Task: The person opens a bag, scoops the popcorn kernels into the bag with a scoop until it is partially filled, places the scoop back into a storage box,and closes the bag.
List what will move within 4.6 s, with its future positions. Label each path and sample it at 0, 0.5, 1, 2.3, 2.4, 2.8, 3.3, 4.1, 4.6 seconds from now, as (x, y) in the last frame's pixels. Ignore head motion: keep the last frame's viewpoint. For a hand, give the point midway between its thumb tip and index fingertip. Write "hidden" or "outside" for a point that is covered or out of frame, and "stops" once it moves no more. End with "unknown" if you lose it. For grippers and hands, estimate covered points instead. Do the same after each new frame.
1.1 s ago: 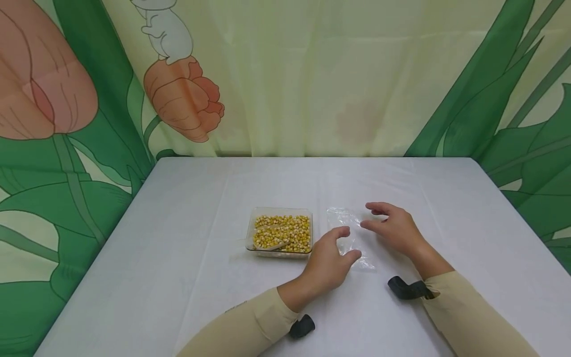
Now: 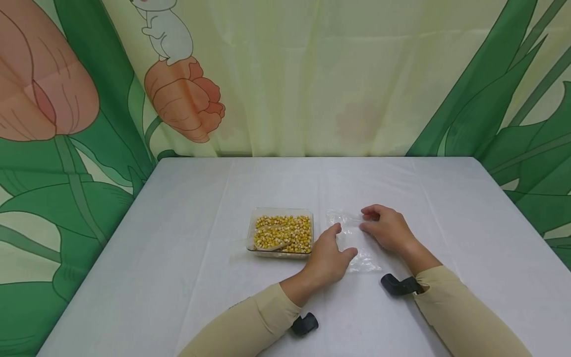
clear plastic zip bag: (354, 239) (361, 240) (361, 233) (357, 218) (353, 217) (352, 218) (346, 211) (337, 201) (336, 201)
left hand: (351, 237) (349, 234) (349, 227) (350, 207) (349, 207) (354, 220) stops
right hand: (367, 219) (373, 214) (378, 205) (378, 201) (377, 203) (373, 206) (371, 201) (355, 213) (353, 215)

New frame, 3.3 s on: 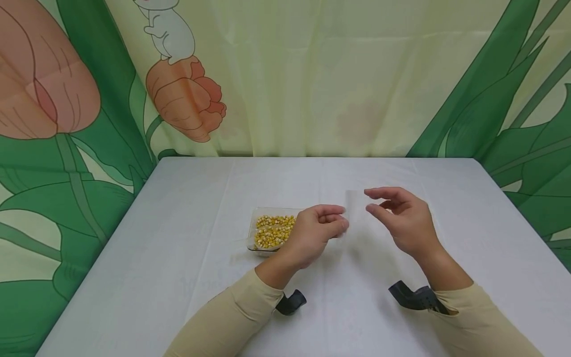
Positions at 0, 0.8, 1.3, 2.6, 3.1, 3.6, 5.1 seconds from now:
clear plastic zip bag: (348, 211) (339, 201) (338, 201) (347, 218) (348, 220) (351, 219) (343, 224)
left hand: (352, 218) (354, 220) (354, 217) (340, 215) (333, 214) (332, 217) (339, 220)
right hand: (372, 202) (356, 213) (354, 215) (360, 220) (370, 218) (378, 216) (352, 222)

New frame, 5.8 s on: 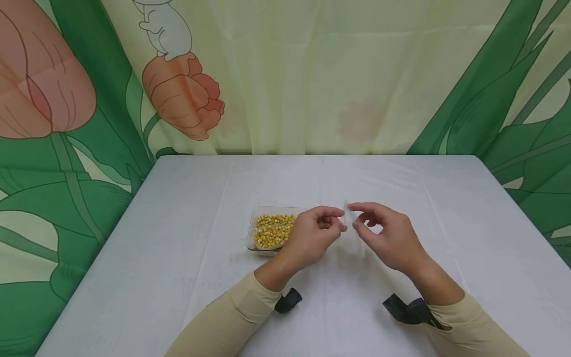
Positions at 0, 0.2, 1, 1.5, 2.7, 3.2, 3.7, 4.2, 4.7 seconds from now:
clear plastic zip bag: (349, 223) (349, 224) (343, 227) (343, 226) (343, 227) (341, 227) (339, 228) (337, 227) (333, 226)
left hand: (344, 222) (339, 221) (329, 223) (328, 223) (325, 222) (326, 222) (327, 222) (323, 222) (318, 219)
right hand: (356, 216) (365, 214) (363, 215) (366, 215) (362, 216) (355, 218) (351, 225) (353, 220) (347, 223)

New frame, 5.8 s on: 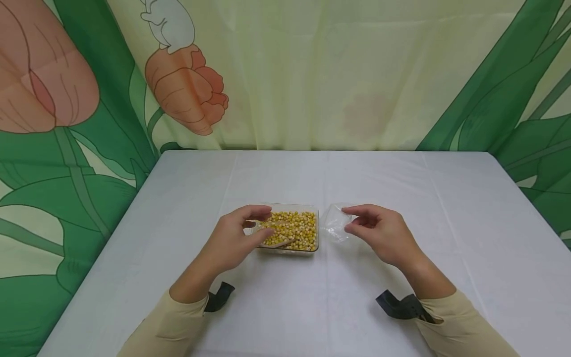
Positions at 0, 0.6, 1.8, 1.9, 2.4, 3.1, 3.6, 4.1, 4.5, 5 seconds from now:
translucent plastic scoop: (276, 235) (276, 235) (271, 235) (270, 234) (271, 234) (269, 232) (268, 227) (265, 225) (266, 225) (275, 221)
left hand: (274, 222) (250, 227) (246, 237) (245, 236) (246, 236) (240, 229) (239, 225) (235, 224) (235, 223) (243, 220)

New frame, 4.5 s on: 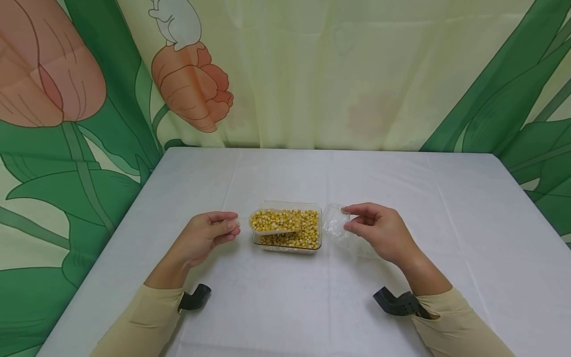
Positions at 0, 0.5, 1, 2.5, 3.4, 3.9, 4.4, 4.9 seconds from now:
translucent plastic scoop: (269, 222) (278, 217) (293, 218) (305, 223) (307, 218) (305, 217) (284, 215) (260, 217)
left hand: (238, 220) (246, 217) (262, 216) (277, 218) (282, 212) (279, 211) (254, 209) (230, 210)

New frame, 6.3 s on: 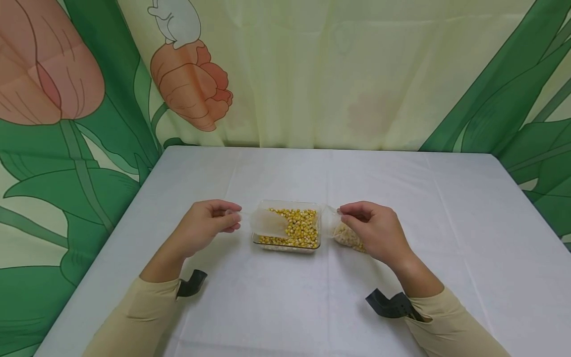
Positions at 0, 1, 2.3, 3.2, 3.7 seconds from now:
translucent plastic scoop: (269, 222) (279, 227) (280, 228) (282, 221) (282, 214)
left hand: (242, 216) (258, 225) (256, 225) (250, 219) (249, 216)

